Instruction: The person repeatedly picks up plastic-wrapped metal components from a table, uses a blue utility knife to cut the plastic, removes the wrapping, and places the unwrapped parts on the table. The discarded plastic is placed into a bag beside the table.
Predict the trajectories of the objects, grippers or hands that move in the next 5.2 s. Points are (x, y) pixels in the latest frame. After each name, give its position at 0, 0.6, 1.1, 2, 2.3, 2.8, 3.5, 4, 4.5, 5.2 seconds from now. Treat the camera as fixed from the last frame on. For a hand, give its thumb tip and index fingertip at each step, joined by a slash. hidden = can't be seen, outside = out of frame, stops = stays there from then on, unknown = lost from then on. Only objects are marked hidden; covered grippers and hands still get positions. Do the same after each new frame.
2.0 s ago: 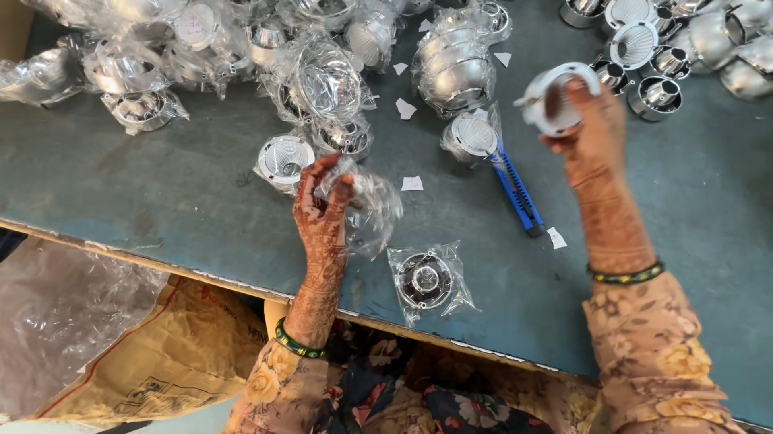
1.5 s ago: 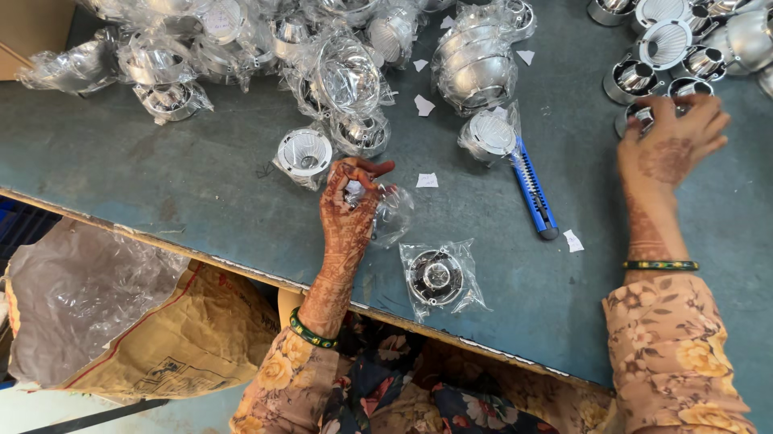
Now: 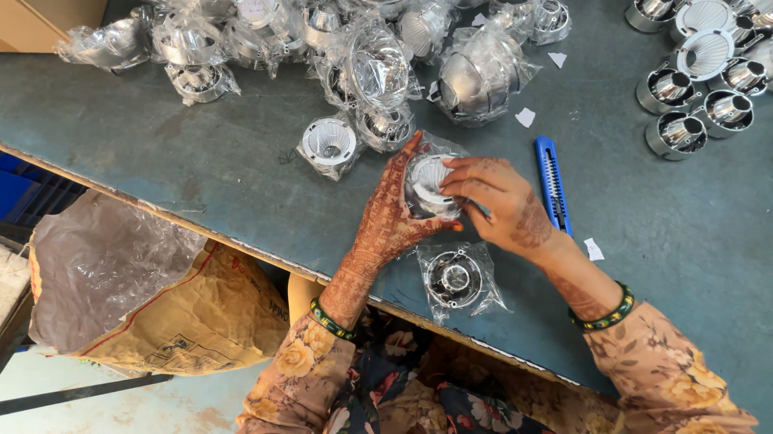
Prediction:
blue utility knife: (553, 184) (553, 184) (508, 167) (483, 191) (507, 181) (495, 183) (462, 191) (475, 186) (533, 168) (558, 171)
left hand: (457, 227)/(417, 134) (454, 221)/(438, 168) (456, 211)/(411, 134) (453, 213)/(418, 136) (452, 212)/(417, 134) (454, 212)/(419, 134) (449, 215)/(433, 144) (443, 208)/(421, 150) (438, 198)/(412, 148) (437, 199)/(427, 156)
right hand: (464, 203)/(447, 191) (537, 182)/(574, 162) (515, 177)/(514, 156) (520, 215)/(475, 173) (534, 214)/(496, 163) (519, 198)/(488, 165) (495, 219)/(458, 183) (514, 205)/(479, 171) (512, 176)/(511, 137) (476, 184)/(474, 165)

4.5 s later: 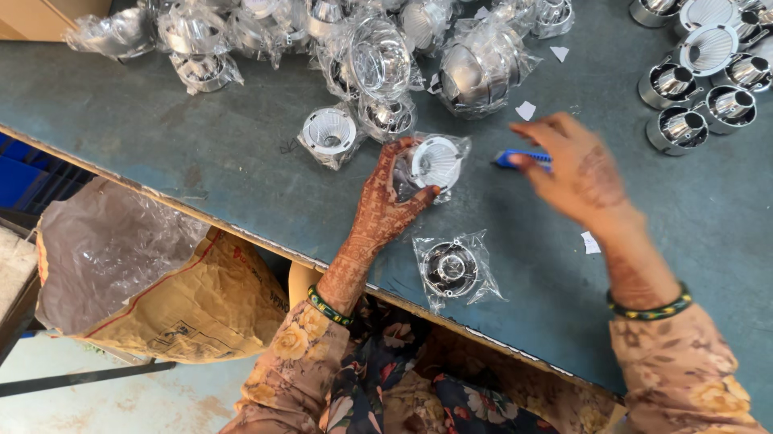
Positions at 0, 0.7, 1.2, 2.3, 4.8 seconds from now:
blue utility knife: (531, 160) (556, 162) stops
small chrome reflector with white rim: (435, 165) (437, 178) (425, 172) (586, 122) hidden
clear plastic wrapper: (432, 166) (443, 174) (468, 162) (424, 160) hidden
yellow sack of plastic scraps: (157, 272) (157, 272) (157, 272) (157, 272) (223, 272)
left hand: (438, 191)/(413, 141) (436, 192)/(427, 148) (420, 169)/(420, 143) (403, 157)/(392, 139) (301, 280)/(280, 264)
right hand: (512, 169)/(511, 131) (475, 177)/(474, 158) (493, 159)/(480, 146) (603, 111)/(587, 101) unknown

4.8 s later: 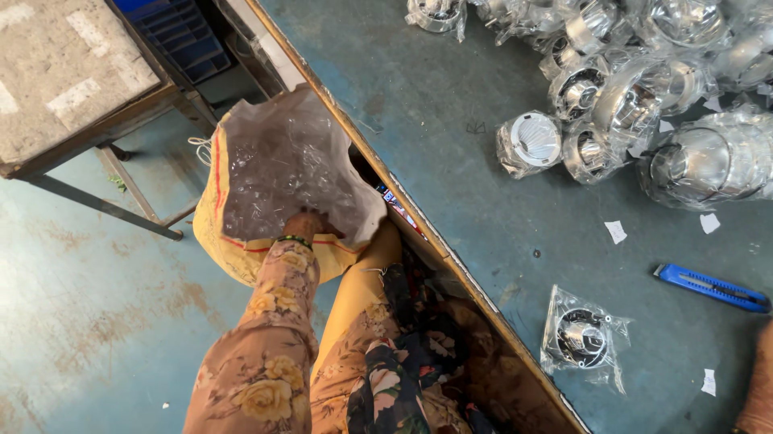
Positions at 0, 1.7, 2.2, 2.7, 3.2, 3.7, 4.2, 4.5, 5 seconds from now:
small chrome reflector with white rim: (581, 338) (581, 338) (581, 338) (581, 338) (581, 338) (584, 333) (594, 320) (590, 266) (592, 267)
clear plastic wrapper: (585, 340) (585, 340) (585, 340) (585, 340) (585, 340) (584, 338) (598, 326) (591, 255) (590, 262)
yellow sack of plastic scraps: (285, 187) (249, 163) stops
left hand: (351, 234)/(336, 208) (434, 216)/(438, 192) (422, 208)/(414, 186) (397, 199)/(392, 172) (400, 226)/(396, 199) (392, 291)/(395, 281) (546, 328)/(573, 295) (552, 235)/(543, 215) (555, 269)/(550, 227)

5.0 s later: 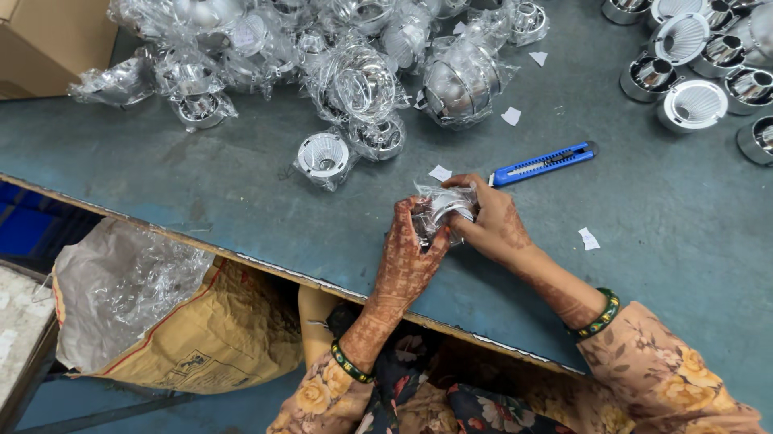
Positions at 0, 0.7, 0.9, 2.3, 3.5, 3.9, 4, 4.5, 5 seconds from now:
blue utility knife: (542, 164) (542, 164) (542, 164) (542, 164) (542, 164) (542, 164) (542, 164) (543, 160) (466, 185)
small chrome reflector with white rim: (444, 213) (414, 205) (418, 211) (653, 118) (695, 101) stops
clear plastic wrapper: (442, 210) (425, 203) (426, 205) (418, 233) (425, 247) (422, 264) (416, 267) (406, 265) (404, 266)
stack of wrapped large chrome reflectors: (461, 82) (461, 82) (461, 82) (461, 82) (451, 180) (420, 196) (412, 193) (377, 175) (371, 177)
left hand: (445, 226)/(420, 196) (401, 195)/(379, 174) (406, 202)/(393, 180) (373, 219)/(370, 202) (456, 216)/(424, 176) (431, 200)/(413, 171) (418, 195)/(406, 173) (392, 197)/(386, 177) (392, 198)/(385, 175)
right hand: (453, 218)/(450, 183) (455, 223)/(440, 189) (454, 204)/(450, 194) (674, 110)/(663, 119) (508, 155)/(490, 152) (505, 180)/(476, 178) (499, 187)/(479, 176) (562, 171)/(556, 151) (493, 203)/(480, 173)

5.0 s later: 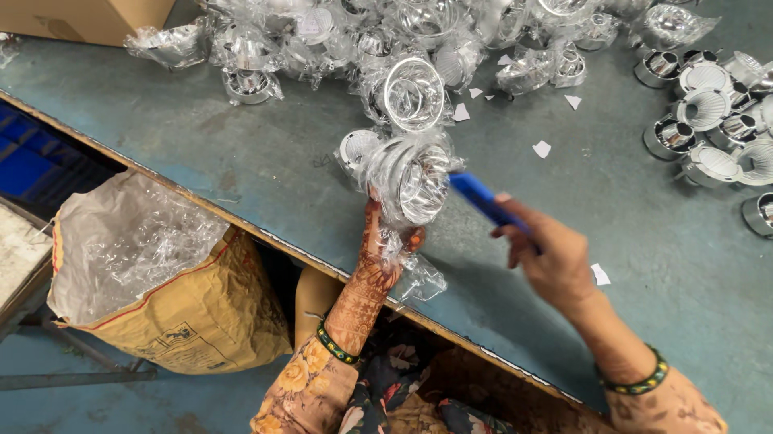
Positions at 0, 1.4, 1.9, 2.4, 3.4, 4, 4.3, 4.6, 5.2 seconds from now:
blue utility knife: (489, 205) (456, 214) (438, 208) (452, 213) (481, 224) (473, 210) (468, 206) (505, 227) (616, 191)
clear plastic wrapper: (414, 272) (412, 276) (405, 280) (405, 282) (421, 285) (417, 286) (414, 285) (416, 279) (427, 311)
stack of wrapped large chrome reflectors: (408, 178) (416, 181) (401, 184) (405, 188) (440, 204) (462, 209) (455, 209) (436, 194) (448, 244)
left hand: (415, 205)/(408, 183) (408, 202)/(403, 181) (391, 206)/(386, 187) (387, 202)/(386, 189) (420, 197)/(416, 177) (441, 202)/(438, 173) (446, 196)/(442, 167) (434, 187)/(427, 163) (514, 249)/(480, 184)
right hand: (511, 227)/(505, 196) (472, 244)/(459, 199) (464, 259)/(439, 209) (467, 255)/(442, 215) (491, 228)/(473, 215) (508, 232)/(499, 238) (512, 231)/(500, 223) (527, 233)/(515, 210) (648, 218)/(639, 189)

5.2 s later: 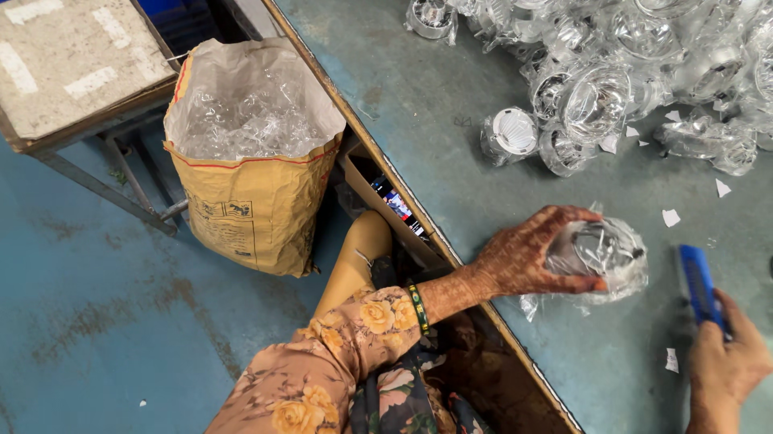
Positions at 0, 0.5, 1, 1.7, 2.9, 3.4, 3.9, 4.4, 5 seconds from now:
stack of wrapped large chrome reflectors: (598, 257) (591, 265) (622, 258) (610, 233) stops
single wrapped large chrome reflector: hidden hidden hidden hidden (604, 262) (607, 272) (598, 280) (606, 250) (601, 274)
left hand: (594, 294)/(590, 219) (595, 281)/(592, 216) (593, 287)/(589, 215) (613, 304)/(613, 219) (578, 255)/(578, 223) (571, 266)/(595, 252) (574, 266)/(602, 242) (561, 254)/(591, 232) (565, 247)/(553, 229)
right hand: (712, 334)/(719, 303) (568, 296)/(655, 246) (614, 275)/(680, 256) (633, 260)/(647, 254) (631, 297)/(643, 257) (626, 263)/(638, 247) (580, 253)/(602, 233) (658, 262)/(638, 249) (614, 286)/(602, 277)

